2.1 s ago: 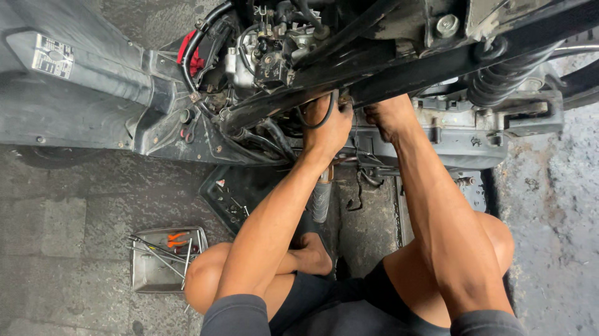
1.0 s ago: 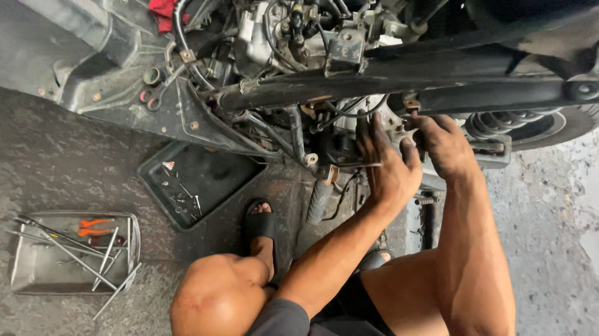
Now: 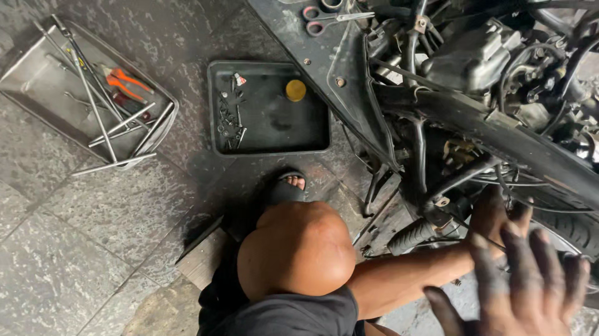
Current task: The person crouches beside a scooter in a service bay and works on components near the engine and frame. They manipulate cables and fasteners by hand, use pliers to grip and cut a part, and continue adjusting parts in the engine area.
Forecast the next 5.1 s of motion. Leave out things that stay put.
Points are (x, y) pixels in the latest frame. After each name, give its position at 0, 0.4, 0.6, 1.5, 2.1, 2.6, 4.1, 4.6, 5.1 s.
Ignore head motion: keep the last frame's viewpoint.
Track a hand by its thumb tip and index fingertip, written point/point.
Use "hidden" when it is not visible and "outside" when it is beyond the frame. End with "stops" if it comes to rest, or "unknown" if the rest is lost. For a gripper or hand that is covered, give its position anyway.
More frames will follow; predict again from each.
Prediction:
scissors with black and pink handles: (329, 19) (329, 19) (329, 19) (329, 19) (314, 36) (393, 233) hidden (485, 254) (480, 247)
left hand: (521, 164)/(517, 176) (519, 222)/(520, 236) (484, 190)/(488, 204) (403, 125)/(419, 145) (325, 124)/(350, 112) (406, 197)/(476, 193) unknown
right hand: (434, 290)/(479, 245) (372, 284)/(384, 227) (374, 299)/(392, 241) (305, 158)/(312, 113) (296, 63)/(299, 52) (421, 259)/(433, 260) unknown

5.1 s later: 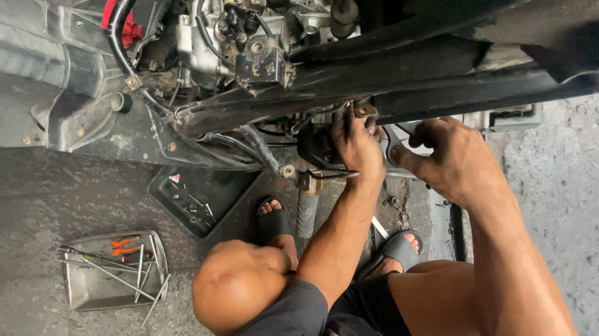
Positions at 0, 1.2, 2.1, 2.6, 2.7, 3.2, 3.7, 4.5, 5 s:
scissors with black and pink handles: (393, 142) (394, 132) (395, 132) (415, 129) (421, 126) hidden hidden hidden hidden
left hand: (352, 110)/(355, 104) (364, 109)/(359, 90) (355, 97)/(353, 86) (362, 89)/(352, 83) (357, 90)/(351, 83) (358, 84)/(344, 75) (355, 83)/(355, 75) (340, 86)/(344, 82) (376, 157)/(383, 155)
right hand: (396, 155)/(419, 141) (390, 155)/(410, 122) (396, 135)/(403, 139) (415, 139)/(427, 140) (415, 130)/(421, 129) (379, 104)/(380, 99) (379, 94)/(378, 83) (367, 81)/(375, 63) (383, 90)/(388, 75)

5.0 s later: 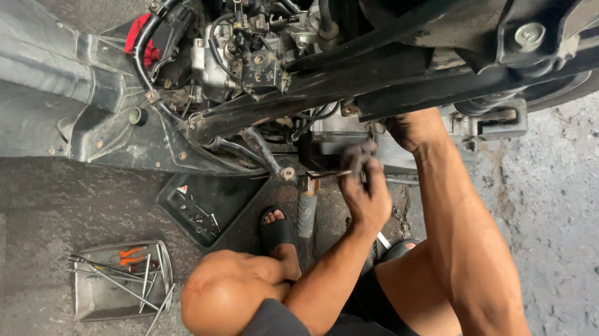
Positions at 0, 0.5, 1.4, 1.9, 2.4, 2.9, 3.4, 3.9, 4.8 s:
scissors with black and pink handles: hidden hidden (416, 156) (406, 158) (399, 164) (400, 164) (401, 165) (404, 162) (409, 166)
thin black electrical wire: hidden (364, 164) (386, 141) (366, 122) (366, 121) (368, 123) (369, 129) stops
left hand: (370, 161)/(376, 160) (355, 192)/(356, 191) (381, 146)/(381, 133) (385, 143)/(386, 136) (386, 143)/(385, 143) (391, 151)/(386, 143) (396, 158)/(392, 147) (398, 158)/(389, 152) (394, 151)/(395, 154)
right hand: (374, 101)/(378, 87) (375, 118)/(373, 96) (408, 179)/(417, 148) (405, 182)/(414, 181) (397, 187)/(415, 181) (399, 190)/(412, 174) (403, 189)/(417, 176) (409, 185)/(423, 173) (414, 192)/(427, 181)

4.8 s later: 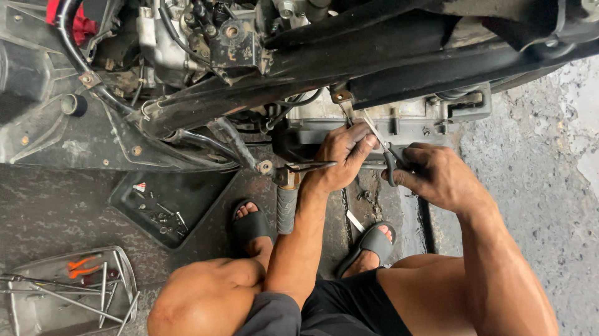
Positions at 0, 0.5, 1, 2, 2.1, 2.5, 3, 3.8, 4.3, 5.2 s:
left hand: (375, 137)/(374, 140) (374, 137)/(371, 136) (373, 140)/(369, 139) (373, 143)/(371, 142) (373, 143)/(371, 142) (374, 144)/(371, 143) (371, 142)/(371, 143) (362, 133)/(354, 108) (368, 129)/(368, 131) (382, 139)/(367, 140)
right hand: (393, 177)/(404, 166) (390, 174)/(402, 163) (391, 180)/(404, 159) (392, 180)/(406, 165) (393, 178)/(406, 165) (386, 185)/(400, 157) (386, 184)/(396, 172) (384, 181)/(398, 160) (388, 172)/(399, 152) (395, 165)/(412, 158)

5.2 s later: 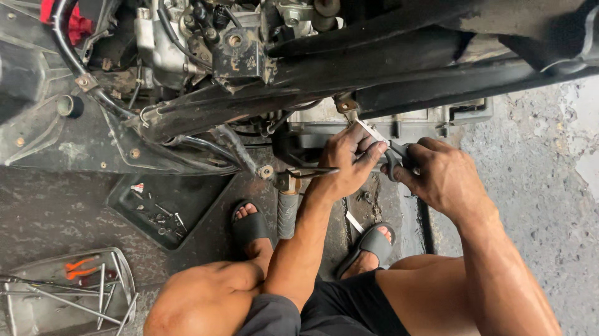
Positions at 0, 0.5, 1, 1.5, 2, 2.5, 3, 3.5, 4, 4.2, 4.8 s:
scissors with black and pink handles: (387, 148) (428, 136) (413, 145) (376, 114) hidden hidden hidden hidden hidden hidden hidden
thin black electrical wire: hidden (345, 117) (341, 116) (335, 129) (330, 139) (331, 136) (329, 136) (325, 136) (333, 139) (332, 139) (330, 134)
left hand: (384, 144)/(368, 145) (383, 139)/(360, 148) (377, 155)/(343, 122) (357, 168)/(358, 157) (308, 114)/(301, 100) (324, 124)/(312, 119) (303, 117)/(297, 117) (284, 83)/(278, 48) (284, 84)/(279, 51) (291, 81)/(283, 54) (294, 81)/(286, 55)
right hand: (396, 170)/(414, 163) (409, 143)/(399, 167) (388, 164)/(384, 158) (361, 98)/(358, 82) (331, 93)/(334, 72) (325, 87)/(329, 74) (325, 69)/(325, 72) (327, 76)/(334, 71) (328, 69)/(326, 73) (323, 74)/(327, 77) (353, 88)/(354, 89)

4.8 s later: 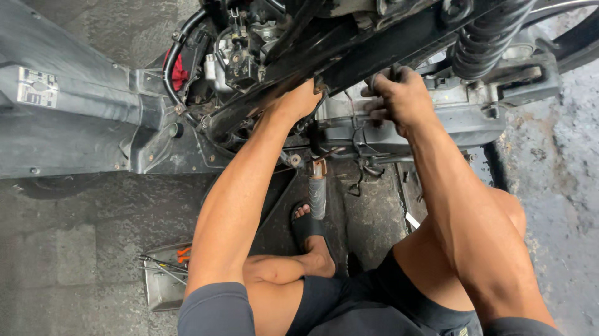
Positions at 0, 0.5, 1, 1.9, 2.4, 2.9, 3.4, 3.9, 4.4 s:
scissors with black and pink handles: hidden (414, 109) (384, 113) (337, 119) (347, 120) (357, 121) (368, 122) stops
thin black electrical wire: (355, 126) (355, 126) (355, 126) (353, 113) (362, 108) hidden hidden hidden hidden
left hand: (322, 84)/(315, 65) (325, 79)/(320, 69) (385, 162)/(381, 142) (357, 145)/(347, 125) (367, 136)/(359, 116) (367, 93)/(363, 95) (361, 94)/(372, 98) (357, 78)/(366, 80) (363, 79)/(365, 90)
right hand: (372, 80)/(375, 81) (411, 132)/(431, 128) (402, 180)/(401, 168) (361, 85)/(362, 80) (355, 70)/(355, 69) (353, 83)/(349, 72) (358, 72)/(355, 64) (371, 74)/(365, 69) (396, 60)/(392, 47)

